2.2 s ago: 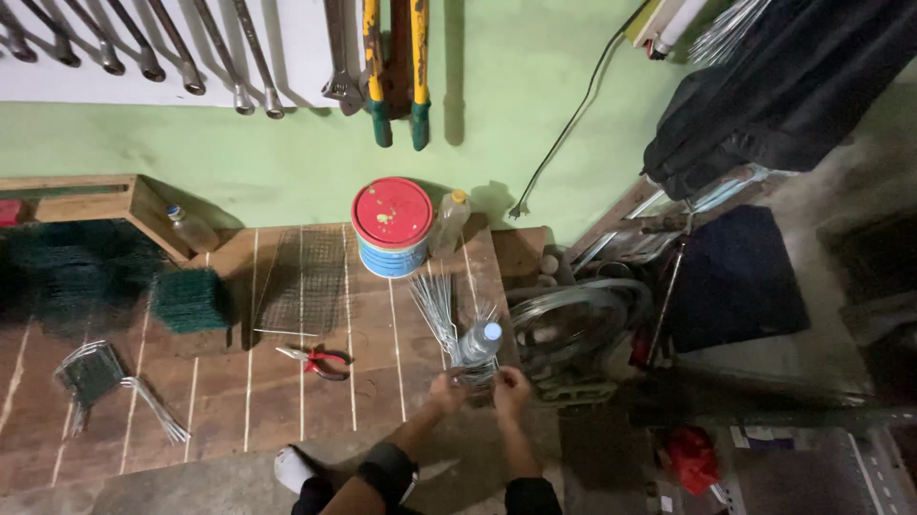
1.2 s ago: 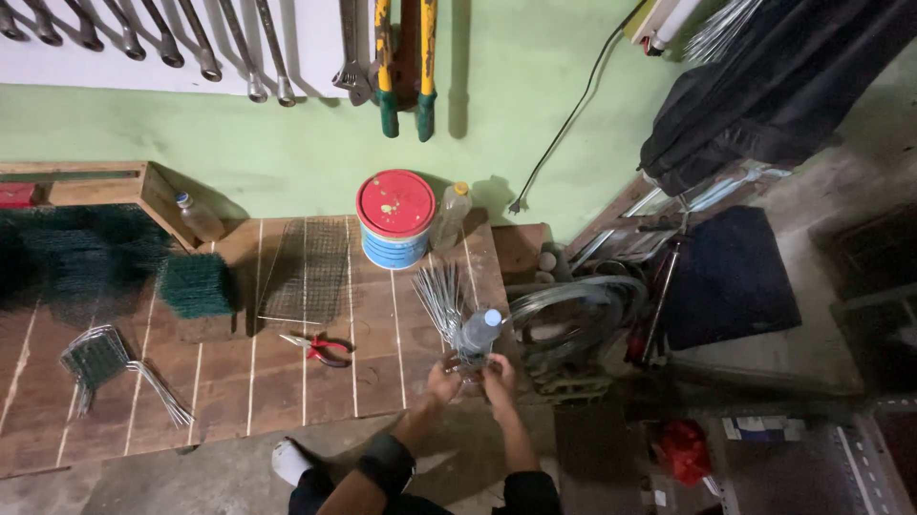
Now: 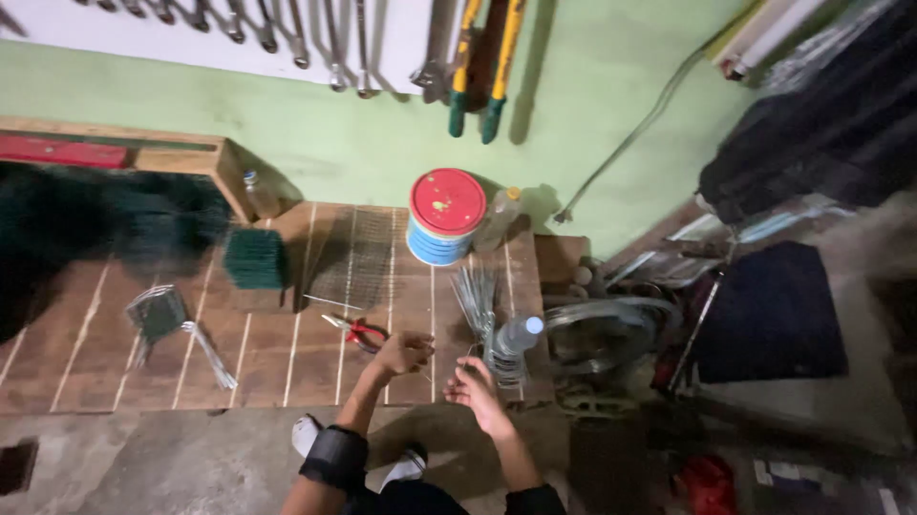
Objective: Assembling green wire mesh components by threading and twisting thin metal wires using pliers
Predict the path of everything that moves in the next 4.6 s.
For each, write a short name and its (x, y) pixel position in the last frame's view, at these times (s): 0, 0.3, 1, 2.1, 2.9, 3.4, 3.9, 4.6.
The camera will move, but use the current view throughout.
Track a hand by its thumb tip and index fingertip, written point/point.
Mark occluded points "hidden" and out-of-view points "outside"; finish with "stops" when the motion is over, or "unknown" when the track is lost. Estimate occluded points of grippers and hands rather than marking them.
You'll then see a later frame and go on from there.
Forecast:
bent metal wire frame: (447, 358) (410, 323) (203, 259) (153, 235) (153, 234) (155, 242) (159, 245) (170, 253)
small green wire mesh square: hidden hidden hidden (264, 252) (174, 232) (171, 235) (166, 238) (178, 245)
left hand: (427, 351)/(434, 341) (391, 330)/(391, 305) (188, 261)/(177, 233) (132, 243)/(134, 217) (128, 237)/(135, 211) (123, 242)/(130, 216) (122, 246)/(134, 215) (121, 247)/(150, 226)
right hand: (458, 368)/(457, 363) (431, 326)/(428, 319) (287, 285)/(299, 263) (276, 250)/(277, 223) (198, 238)/(195, 205) (200, 229)/(224, 193) (200, 229)/(241, 192) (205, 246)/(234, 211)

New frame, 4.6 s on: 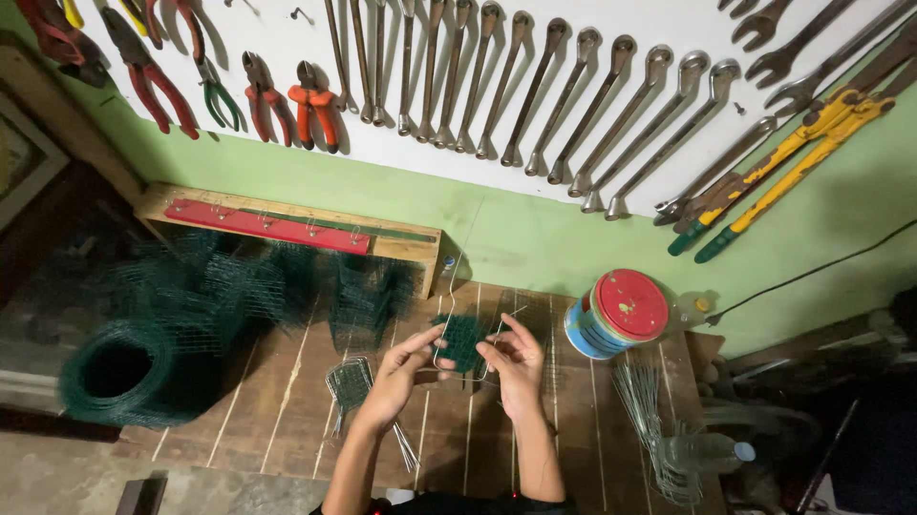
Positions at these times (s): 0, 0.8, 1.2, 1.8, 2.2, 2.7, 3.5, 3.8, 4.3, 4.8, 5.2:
bent metal wire frame: (456, 355) (458, 346) (454, 342) (454, 337) (459, 337) (468, 344) (490, 349) (503, 337) (542, 331) (524, 321) (481, 313)
small green wire mesh square: (463, 348) (464, 345) (460, 342) (458, 340) (463, 340) (468, 344) (487, 349) (505, 338) (540, 342) (524, 331) (479, 328)
left hand: (428, 350)/(443, 329) (462, 356)/(456, 314) (469, 364)/(450, 317) (470, 362)/(447, 311) (471, 364)/(450, 308) (472, 370)/(457, 310) (491, 383)/(477, 320) (513, 369)/(490, 307) (549, 367)/(535, 319) (534, 356)/(517, 308) (492, 348)/(467, 300)
right hand: (481, 349)/(500, 315) (500, 338)/(498, 321) (502, 339)/(503, 323) (510, 340)/(506, 323) (515, 347)/(515, 330) (514, 353)/(518, 343) (532, 360)/(549, 354) (547, 350)/(573, 327) (583, 342)/(604, 319) (567, 327)/(587, 313) (531, 390)/(531, 369)

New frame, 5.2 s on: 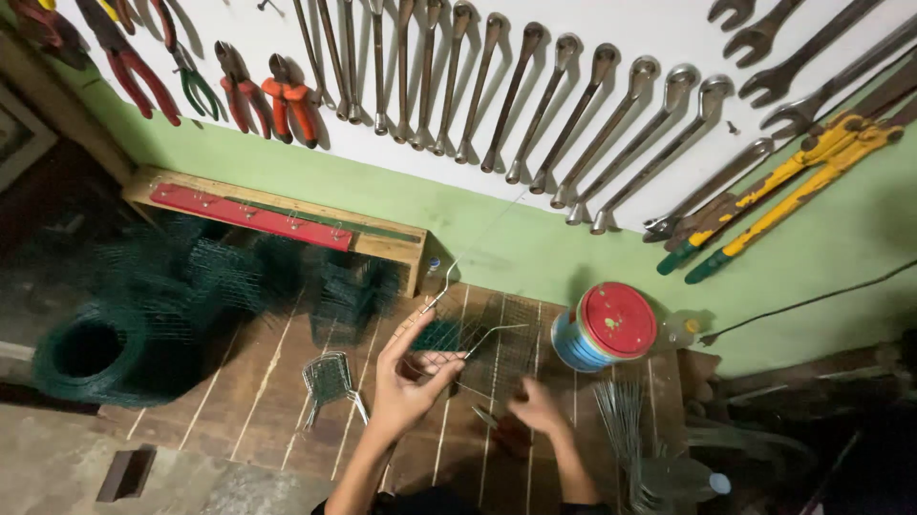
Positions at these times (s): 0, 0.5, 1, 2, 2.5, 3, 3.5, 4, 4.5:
bent metal wire frame: (446, 325) (424, 327) (423, 331) (415, 325) (415, 328) (412, 333) (404, 341) (409, 344) (419, 356)
small green wire mesh square: (443, 340) (425, 338) (426, 343) (417, 339) (418, 342) (414, 347) (409, 350) (412, 351) (415, 358)
red-handled needle-nose pliers: (503, 428) (501, 427) (501, 403) (449, 358) (448, 363) (442, 367) (428, 369) (432, 368) (445, 367)
left hand: (454, 362)/(433, 311) (432, 364)/(409, 307) (436, 371)/(412, 313) (417, 364)/(396, 315) (419, 369)/(398, 313) (411, 373)/(393, 314) (397, 385)/(388, 314) (401, 392)/(398, 318) (399, 401)/(415, 335)
right hand: (508, 400)/(511, 378) (505, 437)/(510, 407) (507, 392)/(500, 390) (462, 358)/(465, 340) (459, 362)/(461, 342) (453, 362)/(455, 341) (447, 365)/(444, 338) (447, 366)/(447, 342) (450, 375)/(453, 351)

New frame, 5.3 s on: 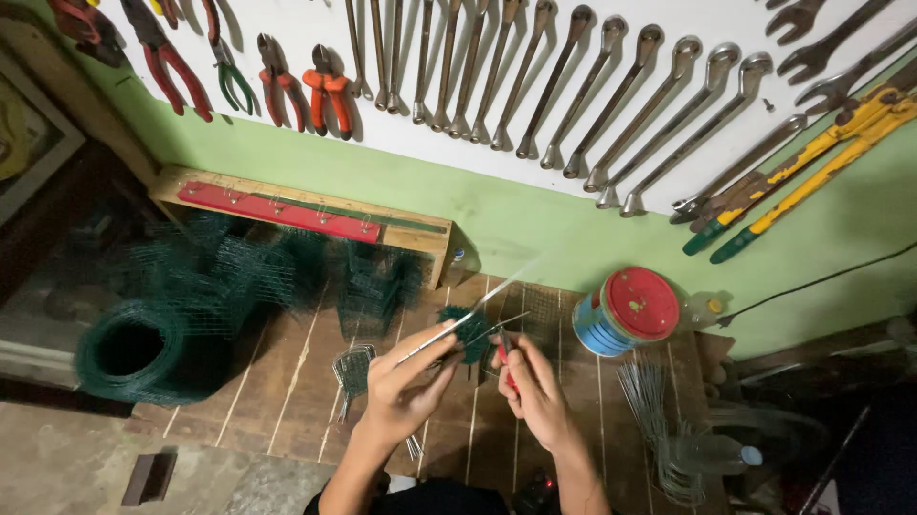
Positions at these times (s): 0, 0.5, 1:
left hand: (456, 361)/(451, 331) (464, 362)/(460, 336) (460, 366)/(442, 307)

